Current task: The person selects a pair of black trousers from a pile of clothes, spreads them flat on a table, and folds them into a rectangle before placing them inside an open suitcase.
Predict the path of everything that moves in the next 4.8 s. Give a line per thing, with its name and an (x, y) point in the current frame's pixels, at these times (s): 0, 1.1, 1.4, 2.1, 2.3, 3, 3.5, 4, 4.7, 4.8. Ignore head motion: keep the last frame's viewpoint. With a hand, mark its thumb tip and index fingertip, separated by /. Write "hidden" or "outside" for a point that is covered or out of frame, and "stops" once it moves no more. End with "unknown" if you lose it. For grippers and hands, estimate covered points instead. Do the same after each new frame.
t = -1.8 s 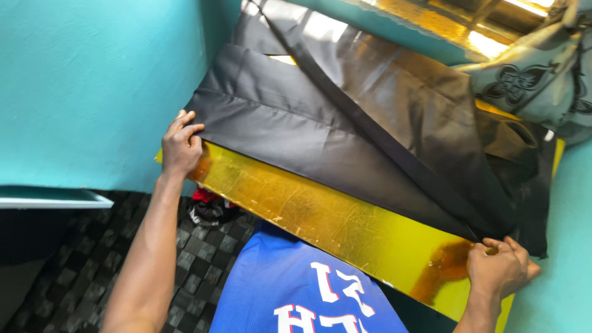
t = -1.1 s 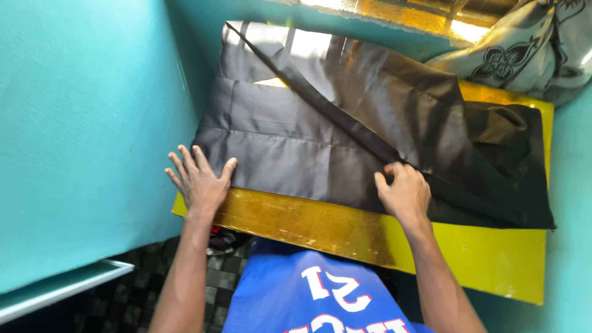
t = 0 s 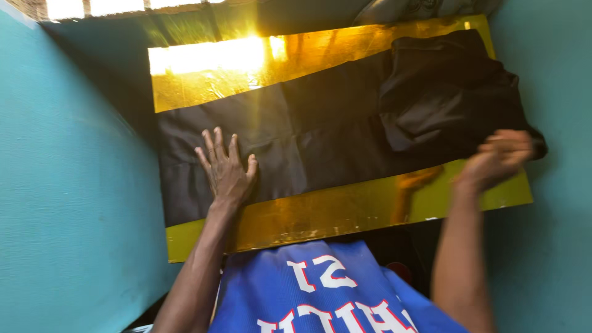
black trousers: (342, 130) (361, 125) (347, 128) (345, 126) (349, 132) (370, 135) (362, 125) (348, 134) stops
left hand: (254, 158)/(232, 136) (163, 174)/(162, 192) (155, 182)/(165, 192) (117, 213)/(125, 203) (133, 212)/(131, 211) (389, 141)/(383, 133) (248, 148)/(263, 141) (200, 182)/(207, 180) (208, 180)/(179, 194) (223, 184)/(196, 189)
right hand: (501, 128)/(512, 130) (404, 118)/(424, 102) (353, 131)/(356, 118) (330, 154)/(330, 143) (363, 150)/(365, 139) (498, 108)/(493, 112) (394, 161)/(383, 158) (447, 157)/(451, 139) (477, 156)/(473, 152) (484, 135)/(483, 129)

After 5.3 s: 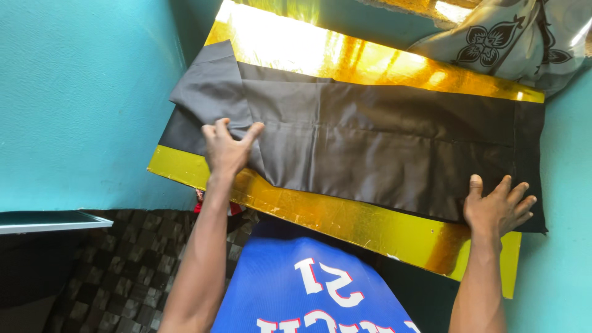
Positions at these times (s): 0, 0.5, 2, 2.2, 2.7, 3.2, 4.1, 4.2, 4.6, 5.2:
black trousers: (361, 141) (362, 139) (334, 123) (335, 123) (349, 122) (358, 125) (357, 123) (356, 125) (347, 129) (347, 129)
left hand: (255, 129)/(225, 124) (190, 131)/(199, 118) (156, 101)/(163, 108) (166, 109)/(166, 132) (269, 98)/(264, 79) (432, 92)/(430, 78) (438, 84)/(432, 77) (442, 95)/(441, 77) (388, 125)/(385, 90) (221, 95)/(201, 74)
right hand: (476, 179)/(509, 177) (480, 180)/(518, 184) (396, 120)/(421, 112) (420, 119)/(450, 116) (467, 111)/(476, 92) (489, 111)/(485, 107) (530, 93)/(539, 93) (497, 111)/(509, 106) (488, 124)/(508, 116) (466, 172)/(482, 167)

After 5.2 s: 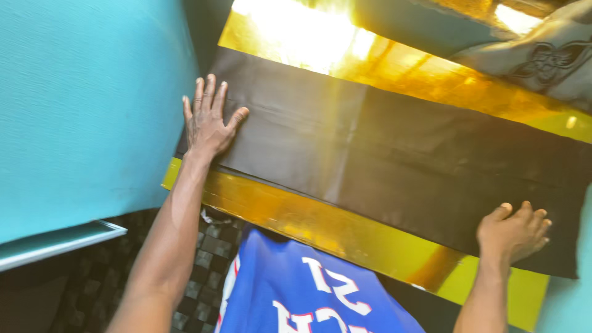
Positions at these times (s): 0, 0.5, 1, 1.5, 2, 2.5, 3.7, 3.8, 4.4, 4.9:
black trousers: (384, 157) (361, 147) (338, 145) (339, 148) (325, 147) (297, 150) (421, 170) (427, 177) (426, 170) (434, 174)
left hand: (246, 112)/(222, 84) (196, 125)/(221, 138) (153, 128)/(172, 127) (171, 129)/(186, 129) (122, 137)/(130, 129) (84, 106)/(88, 71) (279, 137)/(265, 125) (281, 142)/(266, 130) (289, 146)/(269, 133) (316, 144)/(293, 133)
right hand: (508, 209)/(526, 205) (265, 141)/(269, 126) (191, 160)/(193, 155) (190, 168)/(193, 165) (241, 115)/(250, 98) (277, 122)/(282, 113) (373, 170)/(369, 163) (407, 173)/(403, 163) (389, 174)/(386, 168) (461, 189)/(460, 181)

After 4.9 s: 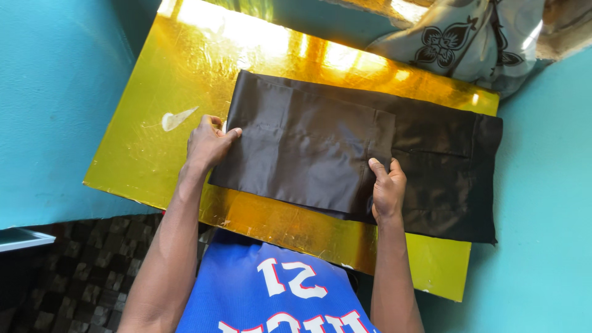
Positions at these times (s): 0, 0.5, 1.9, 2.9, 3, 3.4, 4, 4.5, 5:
black trousers: (356, 153) (294, 148) (312, 149) (316, 149) (316, 149) (316, 149) (311, 149) (297, 147) (295, 139)
left hand: (238, 130)/(218, 122) (158, 115)/(147, 113) (247, 146)/(227, 122) (260, 117)/(230, 81) (283, 124)/(261, 87) (258, 107)/(238, 72) (228, 100)/(222, 74) (213, 90)/(207, 82) (195, 139)/(185, 129)
right hand: (372, 160)/(373, 153) (298, 157)/(299, 142) (413, 169)/(425, 156) (358, 156)/(388, 138) (358, 156)/(387, 138) (343, 132)/(369, 123) (297, 182)/(327, 180) (287, 183)/(317, 187) (327, 160)/(348, 148)

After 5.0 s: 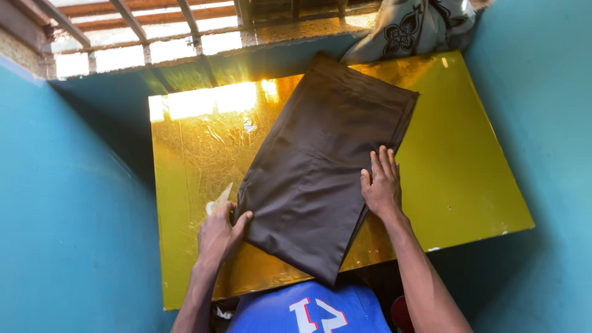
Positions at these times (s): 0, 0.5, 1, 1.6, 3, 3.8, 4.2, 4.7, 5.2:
black trousers: (324, 166) (283, 187) (257, 182) (250, 174) (219, 179) (212, 174) (199, 148) (233, 139) (371, 186)
left hand: (250, 214)/(233, 210) (283, 287)/(263, 291) (221, 267)/(193, 265) (211, 188)/(190, 174) (154, 191)/(156, 172) (140, 182)/(139, 174) (113, 144)/(115, 130) (147, 135)/(131, 122) (308, 139)/(292, 124)
right hand: (364, 170)/(375, 151) (316, 158)/(309, 135) (289, 168)/(293, 143) (282, 174)/(291, 152) (262, 173)/(259, 160) (260, 153)/(259, 146) (256, 109)/(256, 104) (314, 104)/(316, 97) (438, 114)/(444, 106)

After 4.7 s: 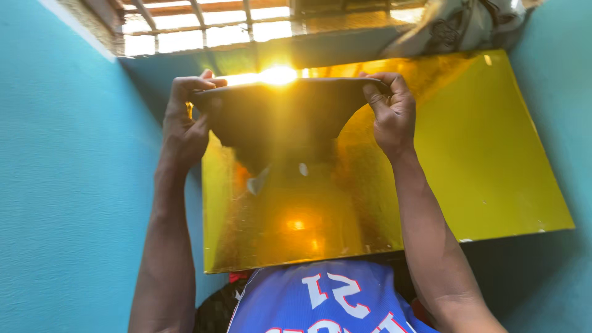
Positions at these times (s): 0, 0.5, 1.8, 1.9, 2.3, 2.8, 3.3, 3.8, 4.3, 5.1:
black trousers: (287, 116) (417, 173) (410, 171) (402, 168) (399, 172) (402, 172) (441, 174) (447, 186) (436, 196) (436, 174)
left hand: (219, 104)/(209, 90) (352, 123)/(337, 109) (402, 181)/(382, 148) (390, 172)/(374, 144) (417, 186)/(401, 147) (418, 176)/(397, 149) (406, 128)/(363, 125) (387, 159)/(387, 156) (383, 211)/(388, 195) (395, 186)/(385, 169)
right hand: (367, 85)/(369, 79) (481, 106)/(488, 98) (425, 136)/(433, 115) (434, 142)/(444, 122) (447, 184)/(457, 173) (443, 175)/(442, 161) (462, 143)/(460, 138) (494, 170)/(494, 162) (468, 236)/(463, 224) (461, 210)/(459, 201)

